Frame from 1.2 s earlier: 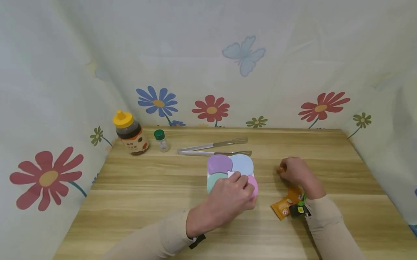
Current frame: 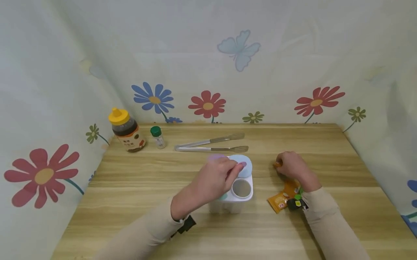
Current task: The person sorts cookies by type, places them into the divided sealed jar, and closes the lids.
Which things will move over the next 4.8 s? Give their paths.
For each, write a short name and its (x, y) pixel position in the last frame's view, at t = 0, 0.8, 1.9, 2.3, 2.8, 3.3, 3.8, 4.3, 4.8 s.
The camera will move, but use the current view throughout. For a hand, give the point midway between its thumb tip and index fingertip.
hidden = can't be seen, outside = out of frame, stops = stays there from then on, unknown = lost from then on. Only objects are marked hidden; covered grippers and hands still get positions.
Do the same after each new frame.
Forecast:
orange cookie packet: (277, 165) (279, 161) (268, 164) (263, 169) (254, 174) (243, 181) (242, 186) stops
left hand: (235, 173) (230, 168) (223, 168) (224, 168) (228, 164) stops
right hand: (272, 165) (273, 160) (265, 163) (262, 168) (254, 173) (245, 178) (240, 183) (236, 185) (238, 186)

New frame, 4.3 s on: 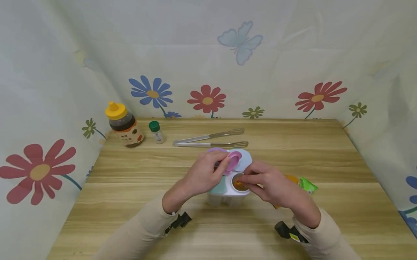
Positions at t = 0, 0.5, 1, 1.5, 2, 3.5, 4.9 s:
orange cookie packet: (279, 202) (279, 202) (279, 202) (279, 202) (279, 202) (279, 202) (278, 192)
right hand: (236, 182) (238, 183) (241, 188) (250, 172) (263, 177) (273, 196) (273, 186)

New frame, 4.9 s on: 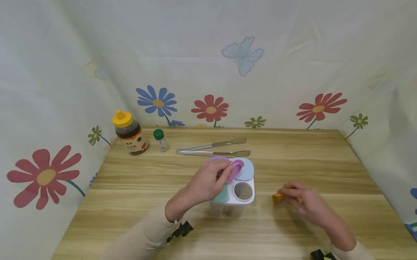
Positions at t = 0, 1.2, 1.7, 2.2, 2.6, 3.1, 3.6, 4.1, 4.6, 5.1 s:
orange cookie packet: (279, 198) (274, 187) (264, 185) (254, 183) (242, 188) (240, 190) (241, 194) stops
right hand: (276, 194) (273, 186) (266, 183) (256, 184) (244, 187) (239, 191) (233, 192) (236, 196) (240, 191) (249, 183)

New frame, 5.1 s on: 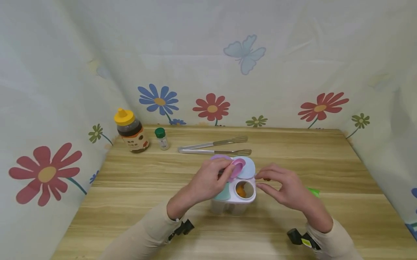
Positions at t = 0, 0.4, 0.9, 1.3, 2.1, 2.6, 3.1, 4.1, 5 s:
orange cookie packet: (296, 190) (296, 190) (296, 190) (296, 190) (292, 196) (293, 197) (293, 197) (286, 189) (281, 184)
right hand: (251, 182) (260, 178) (269, 178) (273, 179) (284, 187) (286, 190) (285, 189) (279, 184) (273, 177)

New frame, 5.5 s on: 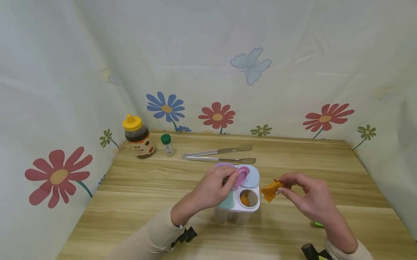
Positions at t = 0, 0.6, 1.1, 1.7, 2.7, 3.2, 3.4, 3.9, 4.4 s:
orange cookie packet: (272, 190) (252, 194) (247, 197) stops
right hand: (273, 186) (255, 191) (246, 198) (244, 198) (244, 198) (244, 199) (244, 200) (243, 202) (258, 190)

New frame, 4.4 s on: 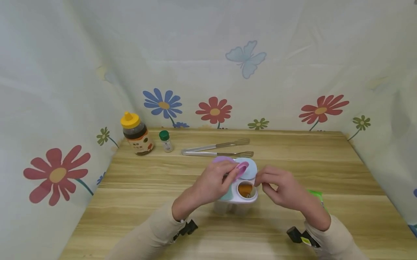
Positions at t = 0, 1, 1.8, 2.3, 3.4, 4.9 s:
left hand: (236, 172) (247, 185) (248, 194) (244, 194) (211, 178) (217, 187)
right hand: (255, 182) (259, 174) (253, 181) (251, 183) (244, 186) (241, 184)

